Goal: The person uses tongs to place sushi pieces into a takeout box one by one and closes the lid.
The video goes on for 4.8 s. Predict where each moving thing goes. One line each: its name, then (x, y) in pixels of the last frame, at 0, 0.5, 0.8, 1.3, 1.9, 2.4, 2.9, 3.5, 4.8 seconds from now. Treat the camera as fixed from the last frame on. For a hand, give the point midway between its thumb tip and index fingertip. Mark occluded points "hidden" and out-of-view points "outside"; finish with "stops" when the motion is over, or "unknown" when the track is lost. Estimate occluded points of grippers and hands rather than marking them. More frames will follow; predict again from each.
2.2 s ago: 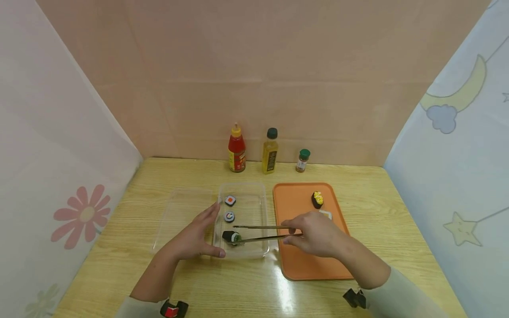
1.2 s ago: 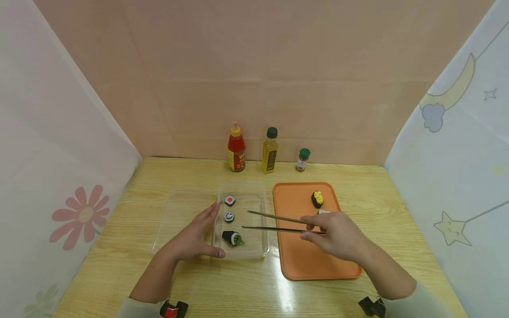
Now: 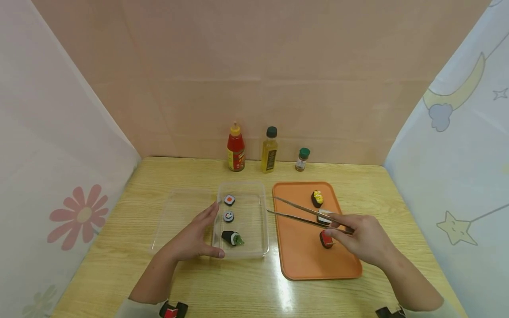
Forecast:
metal tongs: (313, 217) (325, 216) (330, 216) (339, 214) (345, 215) (346, 216) (345, 216) (338, 211) (316, 200)
yellow corn-topped sushi: (317, 198) (317, 198) (317, 198) (317, 198) (317, 198) (317, 198) (316, 197) (307, 195) (280, 187)
right hand: (332, 228) (344, 229) (349, 229) (358, 227) (366, 228) (365, 230) (366, 230) (360, 226) (335, 212)

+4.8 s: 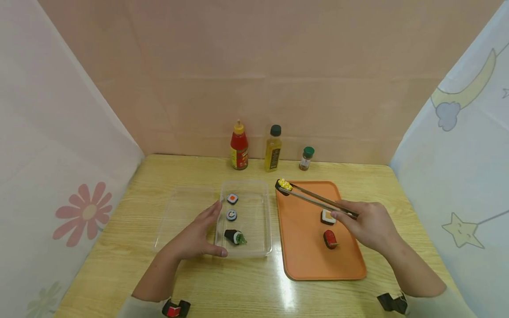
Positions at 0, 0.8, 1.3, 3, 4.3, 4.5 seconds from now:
metal tongs: (320, 200) (301, 196) (294, 195) (277, 186) (284, 185) (286, 186)
yellow corn-topped sushi: (284, 186) (266, 185) (258, 186) (251, 197) stops
right hand: (339, 212) (320, 206) (311, 204) (292, 186) (301, 186) (305, 187)

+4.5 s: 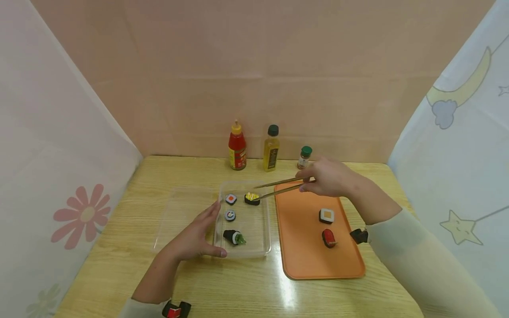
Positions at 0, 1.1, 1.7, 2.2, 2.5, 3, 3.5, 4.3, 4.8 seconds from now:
metal tongs: (284, 186) (309, 195) (326, 202) (342, 209) (350, 213) (357, 218) (365, 221) stops
right hand: (302, 187) (329, 200) (348, 209) (365, 216) (373, 221) (382, 226) (390, 229) stops

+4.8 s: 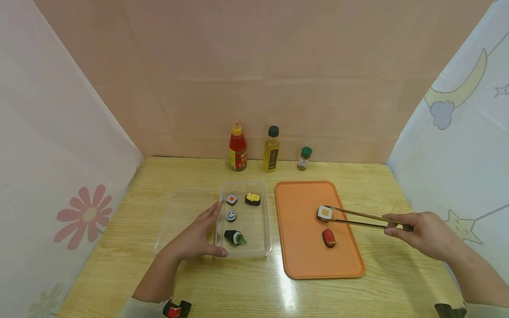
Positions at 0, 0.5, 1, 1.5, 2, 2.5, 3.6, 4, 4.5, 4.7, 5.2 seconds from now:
metal tongs: (367, 220) (363, 218) (357, 213) (347, 206) (340, 200) (328, 196) (297, 198) (289, 199) (283, 198) (280, 198) (275, 198)
square sushi roll with yellow center: (324, 213) (321, 211) (314, 206) (304, 201) (296, 195) (284, 195) (258, 203) (252, 206) (250, 208) (249, 209) (248, 213)
right hand: (392, 229) (388, 227) (382, 220) (370, 212) (362, 204) (350, 201) (319, 202) (309, 201) (300, 199) (296, 198) (288, 199)

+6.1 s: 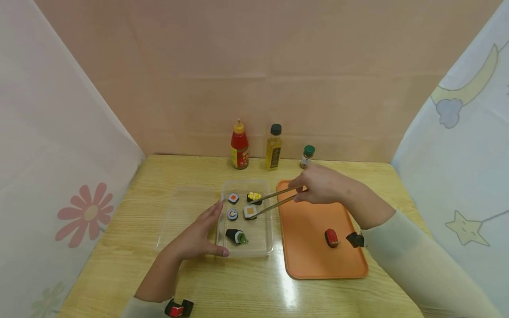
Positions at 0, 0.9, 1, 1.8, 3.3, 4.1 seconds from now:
metal tongs: (279, 198) (290, 201) (290, 201) (308, 206) (354, 226) (371, 240)
right hand: (296, 199) (310, 203) (311, 204) (331, 210) (381, 236) (400, 251)

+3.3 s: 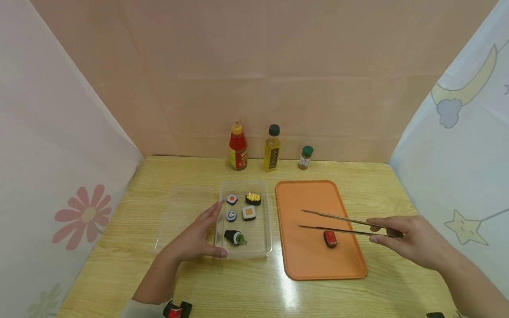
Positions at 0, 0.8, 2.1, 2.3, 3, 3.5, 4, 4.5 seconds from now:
metal tongs: (352, 226) (368, 240) (378, 248) (378, 247) (374, 240) (365, 230) (355, 225) (342, 219)
red-topped sushi: (330, 238) (330, 238) (331, 237) (331, 236) (326, 229) (317, 222) (308, 219) (295, 216)
right hand: (378, 236) (398, 251) (406, 257) (405, 257) (402, 250) (391, 241) (378, 233) (366, 226)

